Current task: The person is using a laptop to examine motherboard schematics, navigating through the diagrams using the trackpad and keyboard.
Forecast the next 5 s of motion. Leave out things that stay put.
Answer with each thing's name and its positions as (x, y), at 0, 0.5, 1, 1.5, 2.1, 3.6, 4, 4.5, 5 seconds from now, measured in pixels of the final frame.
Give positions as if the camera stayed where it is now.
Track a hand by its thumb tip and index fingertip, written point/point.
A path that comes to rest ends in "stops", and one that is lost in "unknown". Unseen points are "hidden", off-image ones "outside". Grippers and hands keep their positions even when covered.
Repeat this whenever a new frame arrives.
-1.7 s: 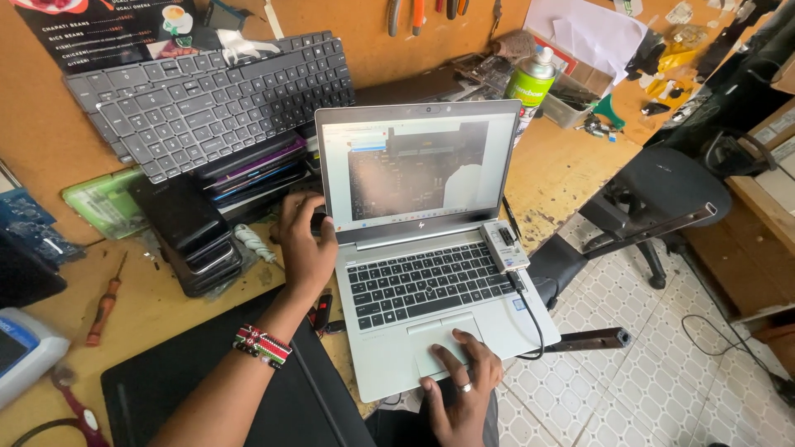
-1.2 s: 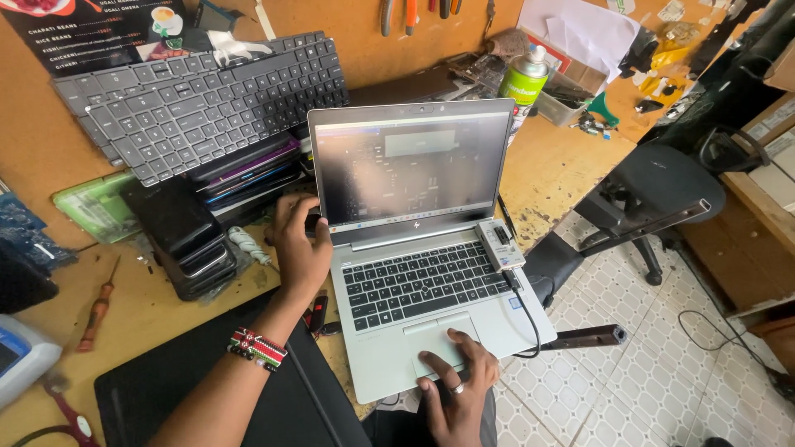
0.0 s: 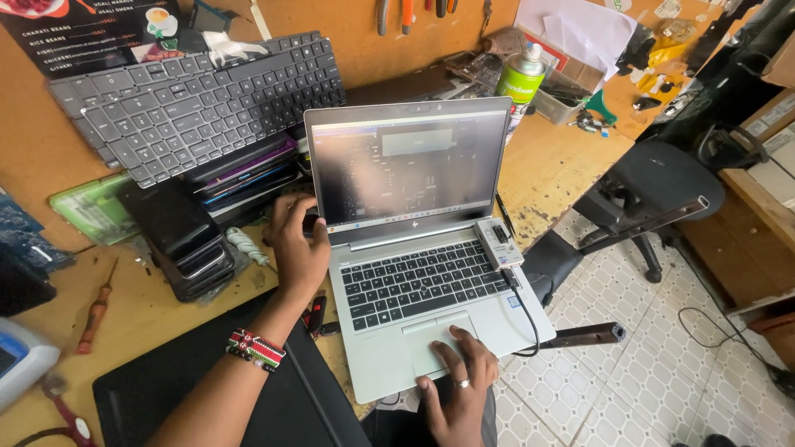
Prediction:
right hand: (424, 377)/(434, 345) (424, 376)/(429, 348) (423, 376)/(427, 348) (422, 377)/(425, 347) (423, 376)/(424, 345) (421, 378)/(409, 374) (423, 380)/(419, 356) (426, 380)/(414, 357) (421, 382)/(422, 356)

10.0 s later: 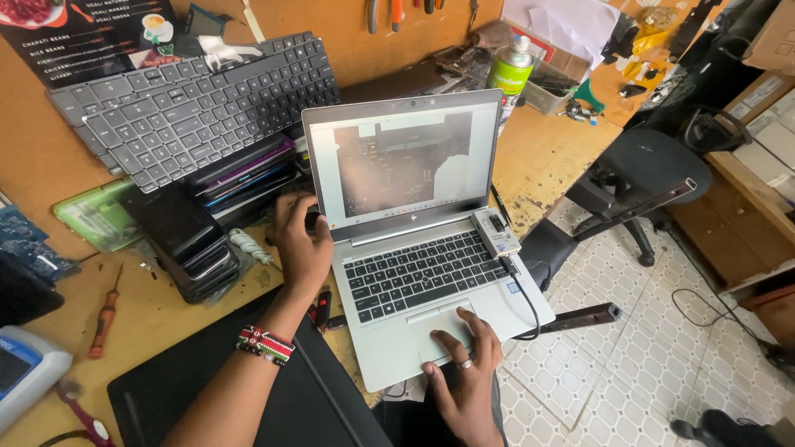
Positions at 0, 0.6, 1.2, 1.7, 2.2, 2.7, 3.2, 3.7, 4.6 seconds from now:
right hand: (426, 361)/(434, 335) (428, 362)/(444, 334) (478, 383)/(503, 353) (426, 374)/(432, 338) (444, 356)/(453, 339) (446, 366)/(446, 350) (444, 369)/(441, 344) (446, 376)/(442, 345) (455, 361)/(451, 338)

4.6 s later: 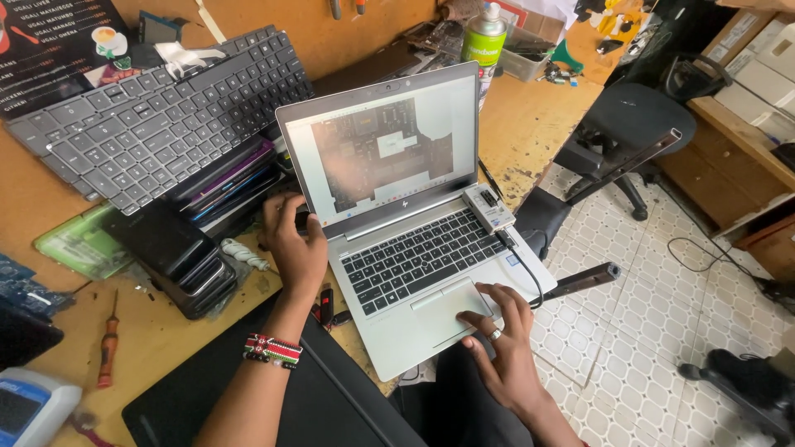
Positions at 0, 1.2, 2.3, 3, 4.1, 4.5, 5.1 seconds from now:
right hand: (466, 340)/(459, 317) (477, 326)/(478, 317) (449, 352)/(446, 325) (445, 343)/(455, 322) (447, 344)/(457, 324) (448, 353)/(443, 334) (443, 362)/(434, 322)

